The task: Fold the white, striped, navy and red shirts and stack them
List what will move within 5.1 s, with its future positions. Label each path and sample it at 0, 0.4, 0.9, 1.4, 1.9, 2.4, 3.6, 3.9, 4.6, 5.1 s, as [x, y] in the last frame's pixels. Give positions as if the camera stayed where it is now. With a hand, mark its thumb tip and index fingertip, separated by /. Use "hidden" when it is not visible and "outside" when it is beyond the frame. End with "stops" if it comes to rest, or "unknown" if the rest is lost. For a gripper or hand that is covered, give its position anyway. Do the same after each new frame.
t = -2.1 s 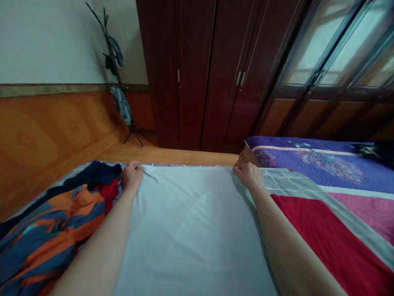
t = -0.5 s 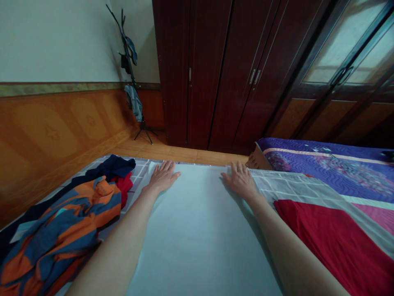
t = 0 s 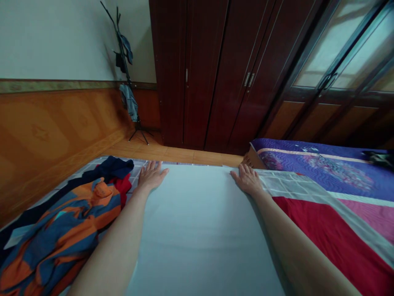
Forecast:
white T-shirt: [202, 240] [201, 251] [200, 254] [200, 275] [196, 290] outside outside outside outside outside
left hand: [166, 169]/[159, 162] [166, 168]/[160, 162] [166, 168]/[160, 161] [176, 175]/[171, 164] [143, 229]/[136, 207] outside/[102, 265] unknown
right hand: [235, 171]/[243, 164] [182, 212]/[191, 190] [221, 288]/[219, 241] [249, 259]/[250, 231] [233, 290]/[229, 248] [232, 289]/[228, 248] unknown

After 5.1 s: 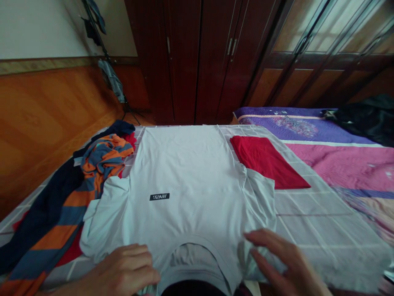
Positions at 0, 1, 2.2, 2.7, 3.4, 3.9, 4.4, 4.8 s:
left hand: [152, 286]/[153, 293] [253, 230]/[254, 200] [219, 177]/[222, 168] [216, 173]/[219, 166] [219, 176]/[218, 176] [216, 177]/[219, 175] [217, 206]/[223, 208] [209, 202]/[212, 207]
right hand: [261, 233]/[252, 224] [303, 193]/[306, 198] [246, 178]/[240, 175] [240, 166]/[237, 168] [241, 165]/[239, 168] [243, 165]/[240, 168] [258, 229]/[250, 212] [268, 240]/[253, 228]

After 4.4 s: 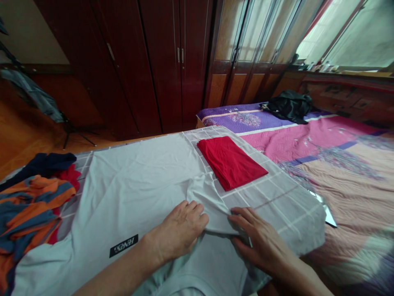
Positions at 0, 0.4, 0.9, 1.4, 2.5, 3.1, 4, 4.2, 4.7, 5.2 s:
white T-shirt: [151, 212] [151, 215] [150, 213] [153, 212] [155, 208] [158, 211] [150, 201] stops
left hand: [195, 228]/[202, 227] [186, 226]/[191, 232] [209, 224]/[207, 200] [212, 229]/[204, 189] [213, 224]/[202, 189] unknown
right hand: [239, 234]/[228, 220] [249, 243]/[234, 236] [222, 232]/[216, 211] [201, 218]/[197, 187] [208, 167]/[208, 172] [208, 164]/[206, 164] [154, 194]/[139, 178] [126, 254]/[105, 238] outside outside

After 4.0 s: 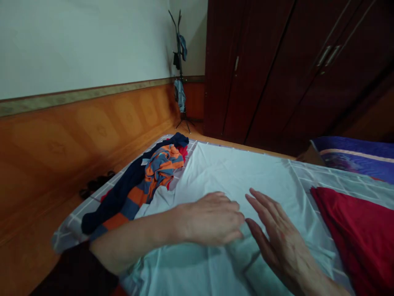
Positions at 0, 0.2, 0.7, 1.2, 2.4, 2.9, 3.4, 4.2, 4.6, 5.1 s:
white T-shirt: [237, 222] [237, 222] [228, 218] [227, 218] [229, 221] [229, 223] [229, 223] stops
left hand: [242, 238]/[238, 227] [168, 194]/[174, 195] [143, 209]/[142, 212] [114, 216]/[113, 218] [145, 216]/[148, 204] [157, 231]/[162, 222] [140, 201]/[138, 200] [155, 199]/[150, 200] [177, 224]/[179, 212] [146, 275]/[153, 264]
right hand: [249, 224]/[243, 199] [205, 251]/[196, 222] [176, 283]/[168, 242] [177, 277]/[168, 241] [176, 279]/[168, 242] [175, 281]/[167, 242] [174, 282]/[168, 241] [176, 277]/[169, 240] [192, 214]/[188, 203] [192, 230]/[185, 216]

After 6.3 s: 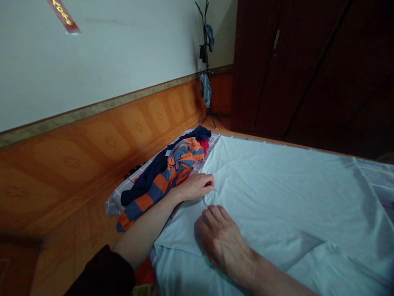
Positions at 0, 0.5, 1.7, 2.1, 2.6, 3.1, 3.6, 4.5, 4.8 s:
white T-shirt: [255, 226] [252, 224] [249, 224] [251, 225] [255, 231] [260, 228] [259, 224] [262, 218] [265, 214]
left hand: [211, 187]/[212, 190] [210, 188]/[207, 187] [158, 239]/[171, 224] [156, 245]/[173, 231] [174, 235]/[177, 233] [203, 194]/[207, 188] [203, 195]/[206, 182] [202, 194]/[202, 177] [207, 199]/[210, 184]
right hand: [205, 234]/[202, 234] [194, 259]/[199, 253] [203, 245]/[200, 243] [211, 233]/[208, 240] [214, 252]/[207, 245] [208, 214]/[208, 201] [206, 219]/[209, 194] [209, 210]/[218, 189] [210, 217]/[210, 191]

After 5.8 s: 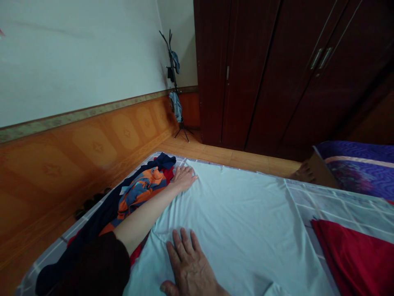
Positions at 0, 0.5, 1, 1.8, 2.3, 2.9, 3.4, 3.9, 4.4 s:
white T-shirt: [225, 245] [225, 241] [224, 239] [224, 239] [225, 239] [224, 240] [225, 244] [219, 278] [219, 278]
left hand: [196, 176]/[193, 172] [194, 170]/[189, 164] [192, 171]/[192, 170] [196, 173]/[197, 166] [211, 178]/[209, 169] [224, 177]/[220, 166] [226, 180]/[221, 166] outside/[160, 257] outside
right hand: [158, 291]/[166, 245] [162, 288]/[165, 244] [171, 261]/[165, 244] [171, 261]/[166, 245] [165, 276]/[166, 245] [169, 259]/[164, 245] [161, 290]/[167, 244] [170, 249]/[173, 228] outside/[181, 276]

